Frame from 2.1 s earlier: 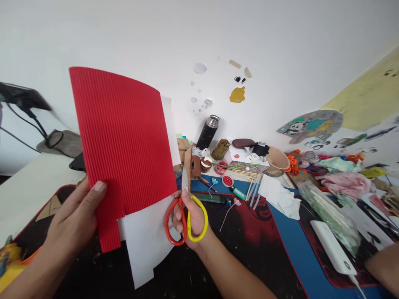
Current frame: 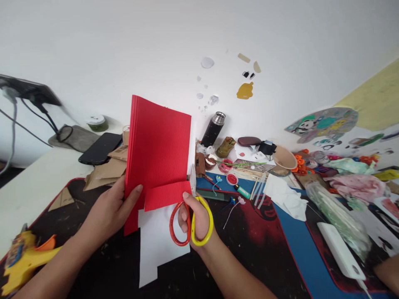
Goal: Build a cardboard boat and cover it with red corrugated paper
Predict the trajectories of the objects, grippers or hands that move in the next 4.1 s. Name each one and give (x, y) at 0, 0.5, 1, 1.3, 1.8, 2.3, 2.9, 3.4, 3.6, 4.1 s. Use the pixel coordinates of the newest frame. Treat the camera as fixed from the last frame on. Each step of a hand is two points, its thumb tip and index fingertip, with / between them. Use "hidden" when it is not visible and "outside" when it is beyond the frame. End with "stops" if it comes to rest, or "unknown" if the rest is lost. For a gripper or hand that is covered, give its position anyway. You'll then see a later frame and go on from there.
large red corrugated sheet with white paper: (159, 158) (162, 158) (162, 159) (163, 160) (136, 150) (70, 129) (75, 120) (79, 117) (85, 116) (85, 118)
scissors with red and yellow handles: (193, 202) (191, 200) (188, 197) (189, 196) (189, 206) (170, 242) (158, 244) (157, 237) (157, 236) (158, 234)
small red corrugated paper strip: (167, 195) (167, 194) (166, 193) (167, 192) (161, 185) (135, 167) (142, 172) (152, 177) (155, 180) (155, 181)
left hand: (141, 185)/(141, 180) (142, 188)/(141, 184) (143, 190)/(142, 189) (143, 191)/(141, 192) (129, 177)/(131, 174) (91, 168)/(95, 160) (104, 172)/(103, 166) (118, 179)/(110, 172) (121, 181)/(117, 174) (116, 185)/(118, 174)
right hand: (183, 191)/(184, 209) (181, 189)/(185, 214) (178, 186)/(182, 209) (179, 186)/(183, 208) (185, 195)/(177, 207) (177, 269)/(148, 242) (138, 259)/(138, 249) (126, 255)/(141, 235) (126, 251)/(142, 234) (126, 249)/(145, 236)

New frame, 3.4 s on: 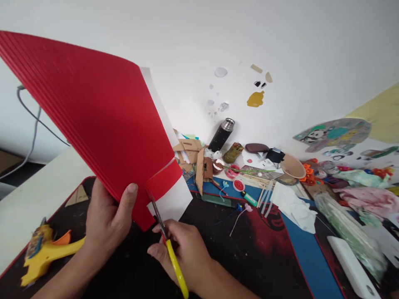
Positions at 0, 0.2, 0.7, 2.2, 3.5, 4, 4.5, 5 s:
large red corrugated sheet with white paper: (106, 120) (111, 120) (111, 122) (121, 126) (123, 130) (129, 134) (135, 137) (145, 146)
scissors with red and yellow handles: (167, 239) (167, 238) (168, 236) (169, 234) (168, 241) (195, 221) (200, 206) (200, 205)
small red corrugated paper strip: (165, 179) (168, 183) (168, 184) (170, 184) (168, 181) (172, 188) (176, 196) (176, 195)
left hand: (135, 180)/(127, 173) (139, 182)/(133, 174) (135, 186)/(134, 175) (137, 183)/(140, 172) (124, 180)/(130, 171) unknown
right hand: (139, 255)/(151, 236) (139, 250)/(152, 235) (140, 249)/(155, 237) (150, 236)/(163, 241) (141, 262)/(152, 258) (186, 215)/(176, 222) (198, 193)/(188, 210) (192, 195)/(191, 211)

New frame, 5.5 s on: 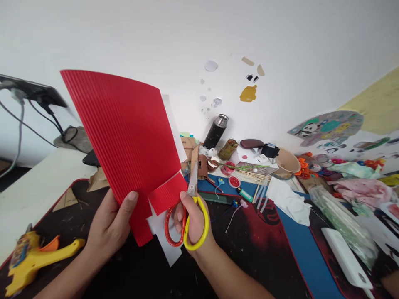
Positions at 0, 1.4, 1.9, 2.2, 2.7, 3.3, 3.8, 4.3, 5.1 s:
large red corrugated sheet with white paper: (132, 143) hidden (132, 182) stops
scissors with red and yellow handles: (191, 199) (186, 212) (184, 214) (176, 215) (183, 210) (201, 233) (196, 248) (188, 239) (212, 264)
small red corrugated paper strip: (168, 194) (169, 198) (167, 206) (169, 207) (174, 202) (173, 205) stops
right hand: (182, 188)/(181, 206) (174, 204)/(176, 217) (172, 203)/(177, 216) (163, 210)/(168, 216) (174, 202)/(177, 213) (187, 244)/(192, 236) (194, 250)/(190, 235) (173, 241)/(175, 229) (171, 220)/(180, 224)

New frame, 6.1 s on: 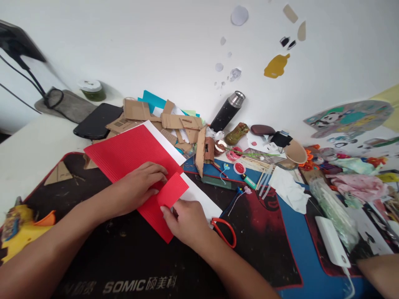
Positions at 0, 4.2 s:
large red corrugated sheet with white paper: (134, 160) (286, 177)
small red corrugated paper strip: (172, 191) (197, 210)
left hand: (159, 186)/(165, 187) (241, 173)/(229, 150)
right hand: (161, 208)/(165, 210) (340, 211)/(306, 226)

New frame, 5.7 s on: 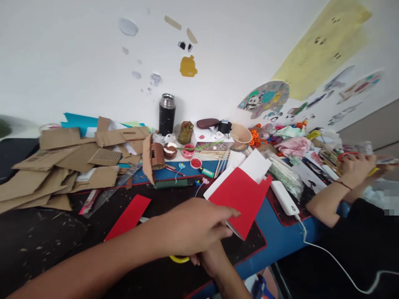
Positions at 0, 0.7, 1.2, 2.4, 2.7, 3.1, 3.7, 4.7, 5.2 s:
small red corrugated paper strip: (129, 218) (131, 222) (115, 202) (142, 178) (135, 184) (129, 195) (125, 194) (164, 171) (163, 174)
brown cardboard boat: (153, 157) (153, 157) (153, 157) (153, 157) (153, 157) (153, 157) (153, 157) (153, 157) (139, 165)
left hand: (226, 230)/(238, 221) (130, 225)/(123, 221) (122, 197)/(119, 206) (102, 180)/(108, 177) (111, 186)/(118, 189) (119, 192)/(113, 200) (118, 190)/(112, 199) unknown
right hand: (189, 223)/(184, 239) (150, 202)/(151, 206) (139, 180)/(142, 174) (160, 173)/(163, 186) (156, 176)/(163, 190) (149, 181)/(158, 194) (144, 185)/(153, 198) (172, 167)/(169, 176) (172, 169)/(168, 177)

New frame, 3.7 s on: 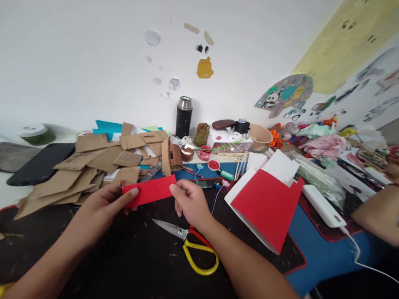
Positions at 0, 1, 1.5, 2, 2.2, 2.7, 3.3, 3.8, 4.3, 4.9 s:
small red corrugated paper strip: (150, 191) (185, 168) (184, 170) (183, 169) (176, 175) (168, 168) (167, 166) (163, 168) (165, 169) (159, 171)
brown cardboard boat: (171, 156) (171, 156) (159, 164) (144, 173) (137, 177) (142, 183) (139, 183) (142, 174) (142, 175) (147, 186)
right hand: (167, 183)/(175, 198) (194, 165)/(190, 176) (195, 166)/(190, 177) (192, 171)/(187, 179) (182, 177)/(180, 184) (174, 169)/(175, 177) (172, 169)/(175, 176) (168, 168)/(170, 176) (171, 170)/(172, 177) (160, 180)/(165, 182)

